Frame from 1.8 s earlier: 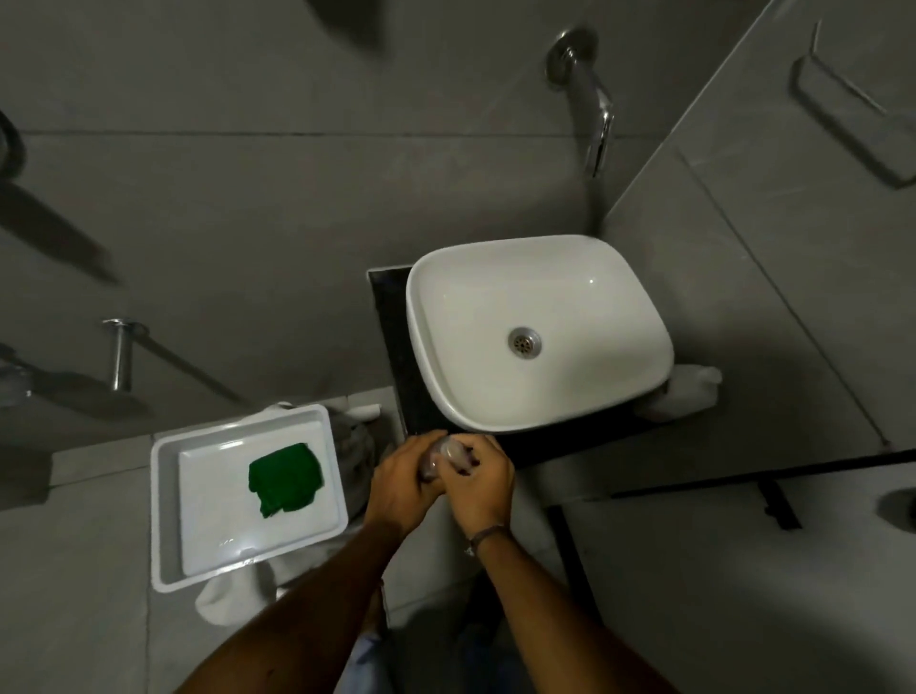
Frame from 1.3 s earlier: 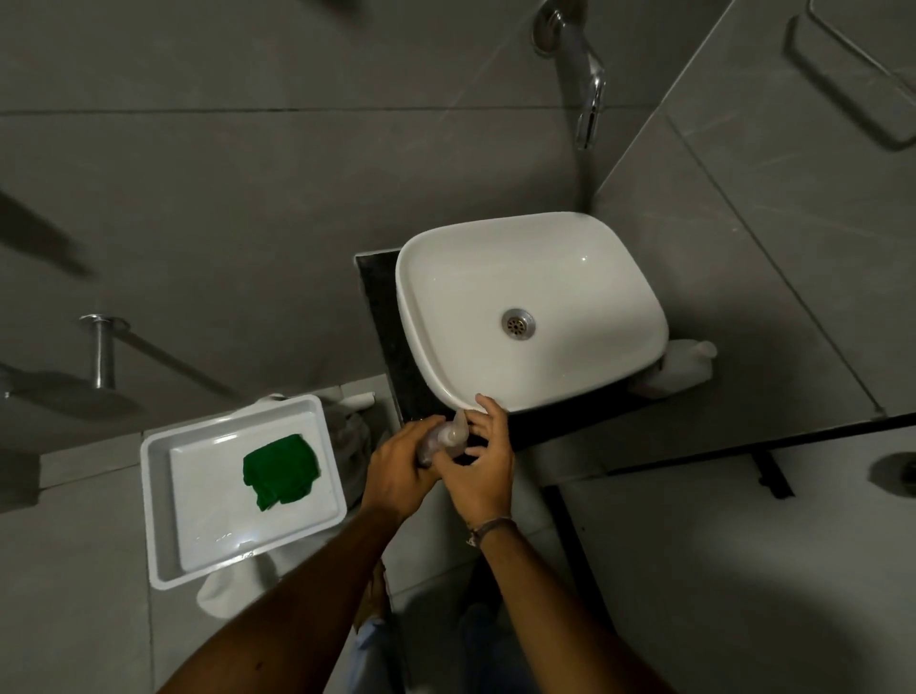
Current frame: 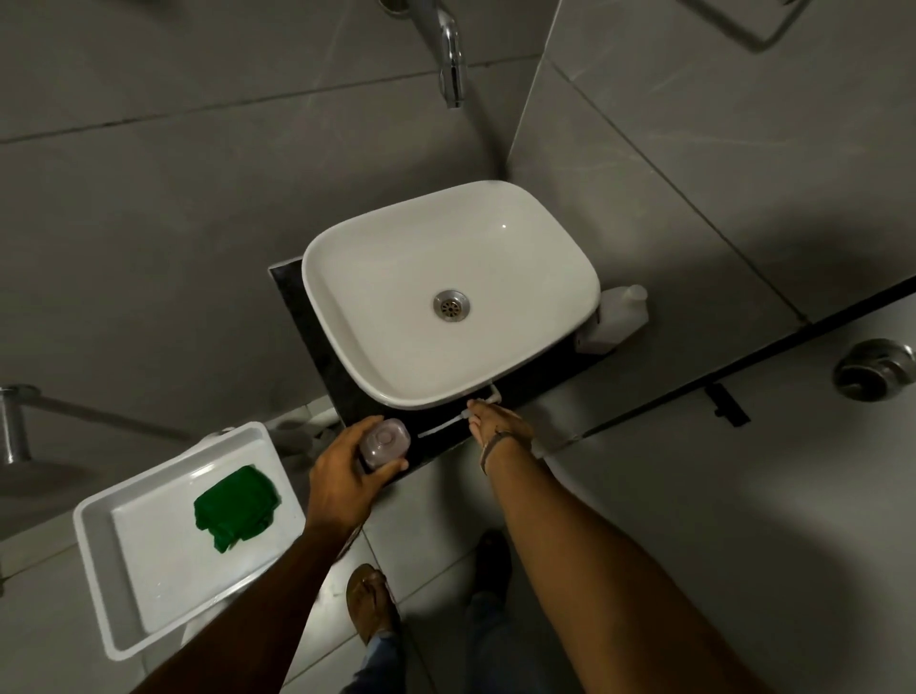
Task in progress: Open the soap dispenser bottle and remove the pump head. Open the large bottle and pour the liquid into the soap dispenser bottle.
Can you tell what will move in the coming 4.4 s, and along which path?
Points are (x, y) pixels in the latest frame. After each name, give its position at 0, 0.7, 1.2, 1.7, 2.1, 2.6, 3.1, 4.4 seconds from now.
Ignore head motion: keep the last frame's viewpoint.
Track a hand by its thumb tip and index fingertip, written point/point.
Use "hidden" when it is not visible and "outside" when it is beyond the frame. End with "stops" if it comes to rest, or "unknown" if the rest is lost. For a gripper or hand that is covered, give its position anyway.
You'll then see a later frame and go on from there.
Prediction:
large white refill bottle: (614, 318) (614, 318) (626, 311) (684, 303) (732, 288) (692, 296) (676, 288) (547, 423)
small white bottle cap: (635, 295) (635, 295) (635, 295) (691, 286) (771, 246) (747, 243) (740, 243) (556, 360)
left hand: (407, 465)/(382, 422) (552, 431)/(547, 387) (637, 335)/(607, 277) (705, 333)/(676, 285) (769, 315)/(726, 255) (719, 324)/(680, 265) (707, 310)/(661, 259) (570, 441)/(512, 391)
right hand: (464, 405)/(468, 412) (552, 404)/(569, 409) (627, 340)/(634, 318) (763, 269)/(745, 266) (739, 263)/(739, 243) (714, 259)/(720, 225) (717, 290)/(705, 203) (553, 381)/(563, 353)

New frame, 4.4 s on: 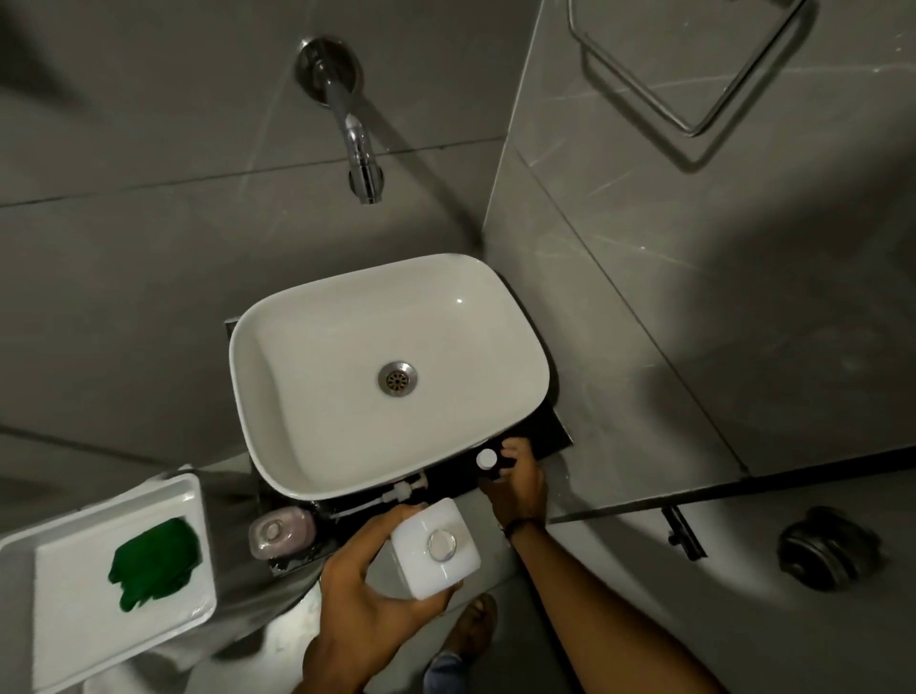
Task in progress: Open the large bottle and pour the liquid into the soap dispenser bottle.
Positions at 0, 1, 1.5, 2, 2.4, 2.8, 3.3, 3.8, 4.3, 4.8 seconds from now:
small clear pink soap dispenser bottle: (282, 534) (281, 534) (163, 534) outside outside outside outside outside outside outside
large white refill bottle: (434, 550) (210, 638) (3, 629) outside outside outside outside outside outside outside
left hand: (452, 578)/(408, 503) (281, 585)/(249, 505) (157, 577)/(120, 511) outside outside outside outside outside outside outside
right hand: (482, 481)/(499, 450) (260, 657)/(298, 537) (154, 604)/(200, 464) outside outside outside outside outside outside outside

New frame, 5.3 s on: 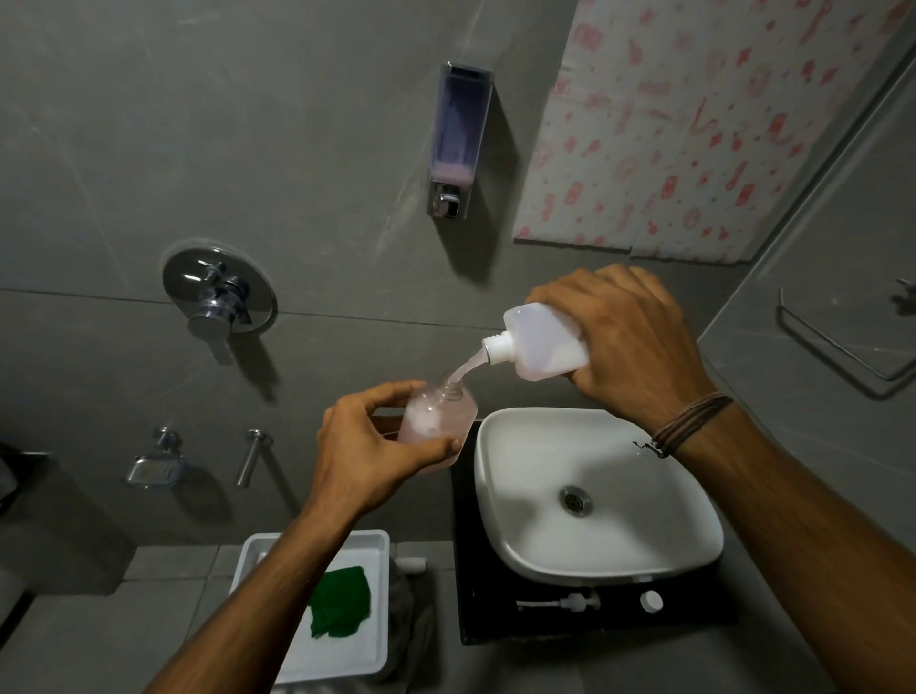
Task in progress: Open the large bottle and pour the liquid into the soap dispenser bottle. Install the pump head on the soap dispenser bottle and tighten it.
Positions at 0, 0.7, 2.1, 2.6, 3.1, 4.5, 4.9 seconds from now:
small clear pink soap dispenser bottle: (438, 422) (437, 421) (537, 550) (588, 601) (589, 594) (490, 513) (476, 507)
translucent pump head with tube: (574, 602) (574, 602) (574, 602) (574, 602) (574, 602) (581, 414) (503, 454)
large white refill bottle: (545, 341) (543, 339) (644, 599) (737, 599) (737, 584) stops
left hand: (460, 446)/(430, 386) (459, 445)/(434, 387) (549, 599)/(541, 531) (600, 669)/(604, 602) (601, 648)/(592, 575) (511, 538)/(489, 480) (500, 528)/(477, 470)
right hand: (555, 367)/(541, 302) (558, 361)/(539, 299) (615, 602)/(657, 570) (714, 592)/(764, 596) (699, 591)/(765, 613) (575, 424)/(585, 394) (491, 471)/(501, 443)

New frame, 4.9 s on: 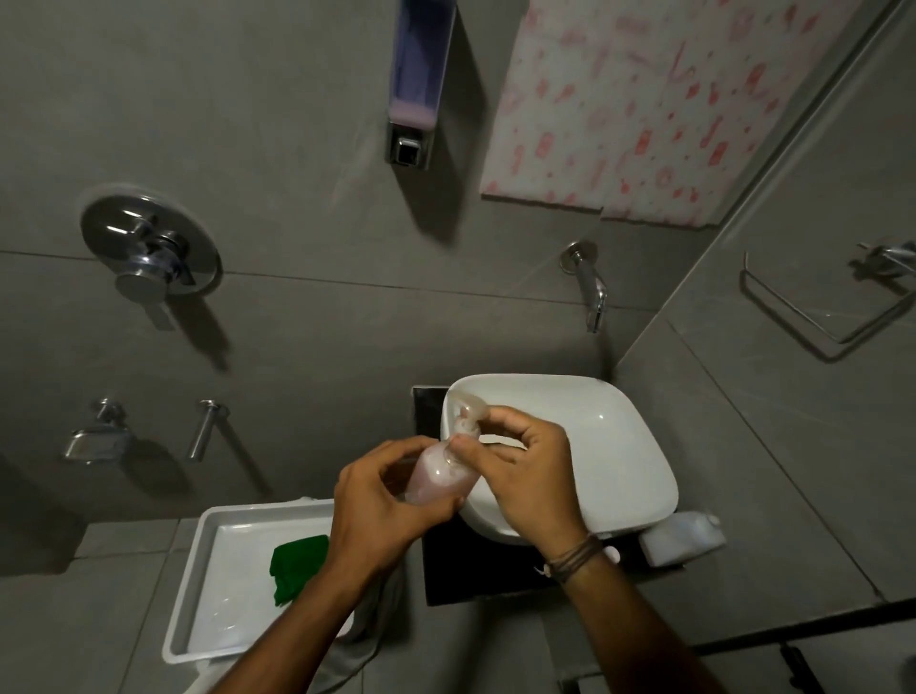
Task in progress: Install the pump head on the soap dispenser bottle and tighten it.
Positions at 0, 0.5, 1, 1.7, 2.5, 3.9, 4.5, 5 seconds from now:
small clear pink soap dispenser bottle: (438, 475) (429, 472) (436, 474) (448, 474) (453, 472) (455, 495) (459, 557) (456, 556)
translucent pump head with tube: (465, 421) (455, 421) (465, 433) (479, 432) (485, 435) (492, 471) (472, 544) (468, 547)
left hand: (462, 495)/(439, 437) (452, 493)/(430, 437) (459, 498)/(437, 437) (467, 501)/(445, 436) (478, 498)/(457, 433) (476, 522)/(460, 461) (477, 575)/(462, 526) (469, 577)/(449, 536)
right hand: (452, 438)/(463, 409) (438, 455)/(466, 389) (442, 465)/(481, 385) (462, 453)/(493, 377) (467, 454)/(496, 377) (474, 497)/(486, 439) (470, 581)/(474, 535) (469, 581)/(475, 543)

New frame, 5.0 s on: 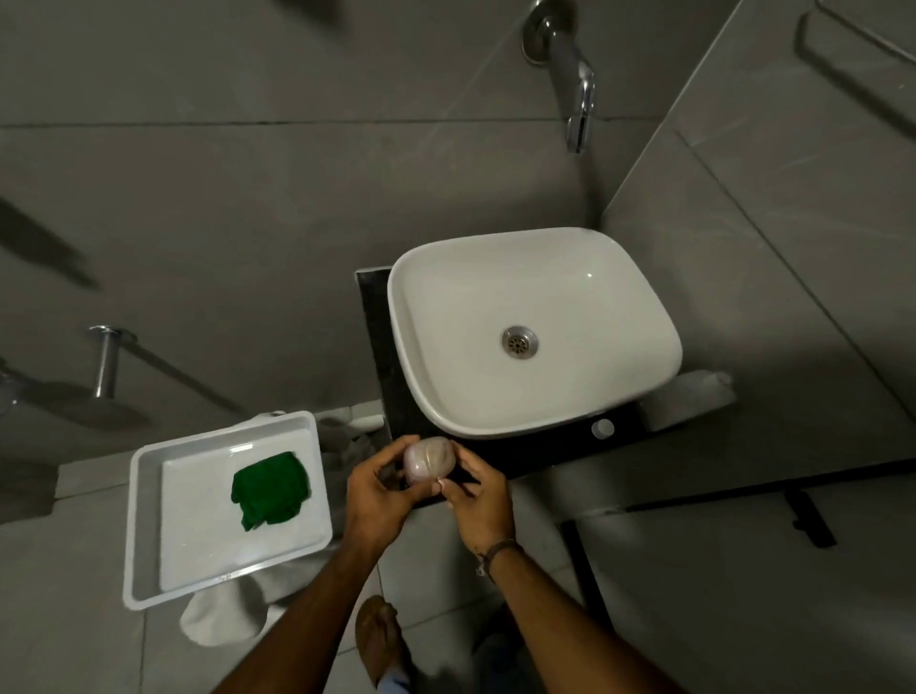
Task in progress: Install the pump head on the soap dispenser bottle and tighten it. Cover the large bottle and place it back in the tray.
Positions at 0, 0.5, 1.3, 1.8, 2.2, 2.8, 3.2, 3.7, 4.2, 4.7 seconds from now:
large white refill bottle: (686, 399) (686, 399) (717, 392) (803, 341) (680, 323) (562, 311) (551, 329) (539, 342) (528, 346) (416, 379)
small white bottle cap: (603, 428) (603, 428) (650, 431) (869, 246) (815, 149) (641, 118) (619, 145) (587, 184) (584, 193) (385, 254)
left hand: (441, 486)/(415, 442) (483, 562)/(463, 530) (652, 434)/(651, 419) (870, 273)/(887, 229) (857, 201)/(866, 117) (616, 122)/(651, 106) (675, 161)/(660, 118) (574, 192)/(634, 151) (597, 209)/(624, 149) (357, 432)/(447, 296)
right hand: (445, 486)/(447, 444) (521, 508)/(524, 469) (681, 393)/(738, 376) (742, 352)/(832, 280) (633, 320)/(736, 215) (507, 312)/(603, 204) (499, 333)/(599, 199) (481, 369)/(579, 219) (477, 369)/(575, 217) (401, 385)/(437, 292)

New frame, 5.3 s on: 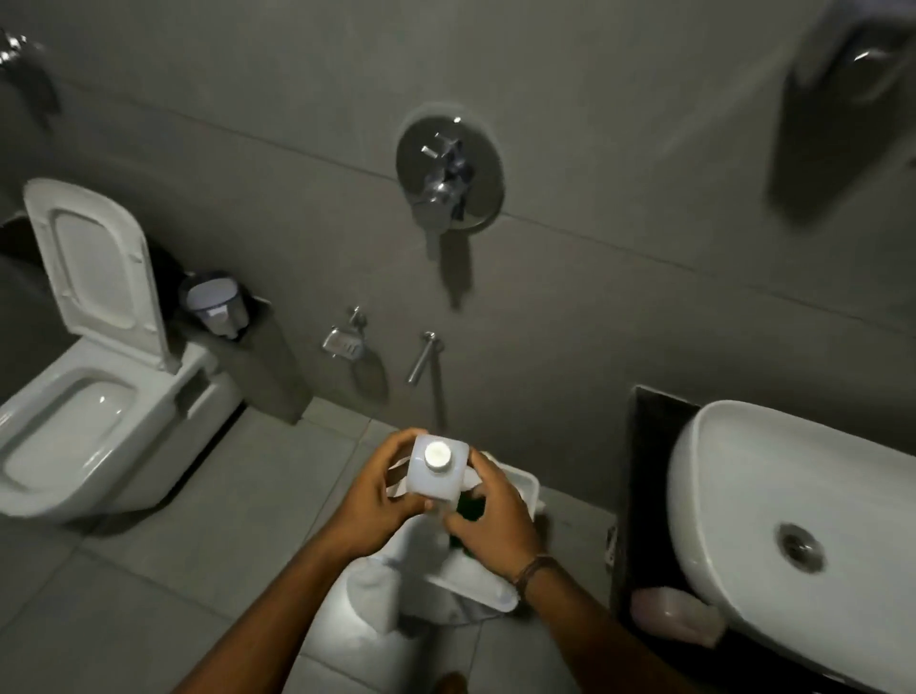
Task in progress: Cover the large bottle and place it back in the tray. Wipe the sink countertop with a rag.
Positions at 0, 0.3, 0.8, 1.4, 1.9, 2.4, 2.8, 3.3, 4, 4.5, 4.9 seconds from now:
large white refill bottle: (437, 471) (409, 505) (404, 514) (402, 512) (402, 512) (402, 512) hidden hidden hidden hidden hidden
small white bottle cap: (438, 455) (406, 491) (402, 502) (402, 500) (402, 500) (402, 500) hidden hidden hidden hidden hidden
green rag: (469, 508) (469, 508) (469, 508) (471, 521) (487, 551) outside outside outside outside hidden hidden
left hand: (440, 500)/(427, 439) (407, 519)/(400, 478) (406, 533)/(379, 480) (449, 641)/(445, 565) (481, 637)/(461, 615) outside outside outside outside outside outside
right hand: (434, 507)/(453, 447) (399, 527)/(413, 486) (404, 550)/(429, 496) (457, 539)/(461, 494) (485, 574)/(479, 520) outside outside outside outside outside/(756, 663) (752, 684)/(741, 650)

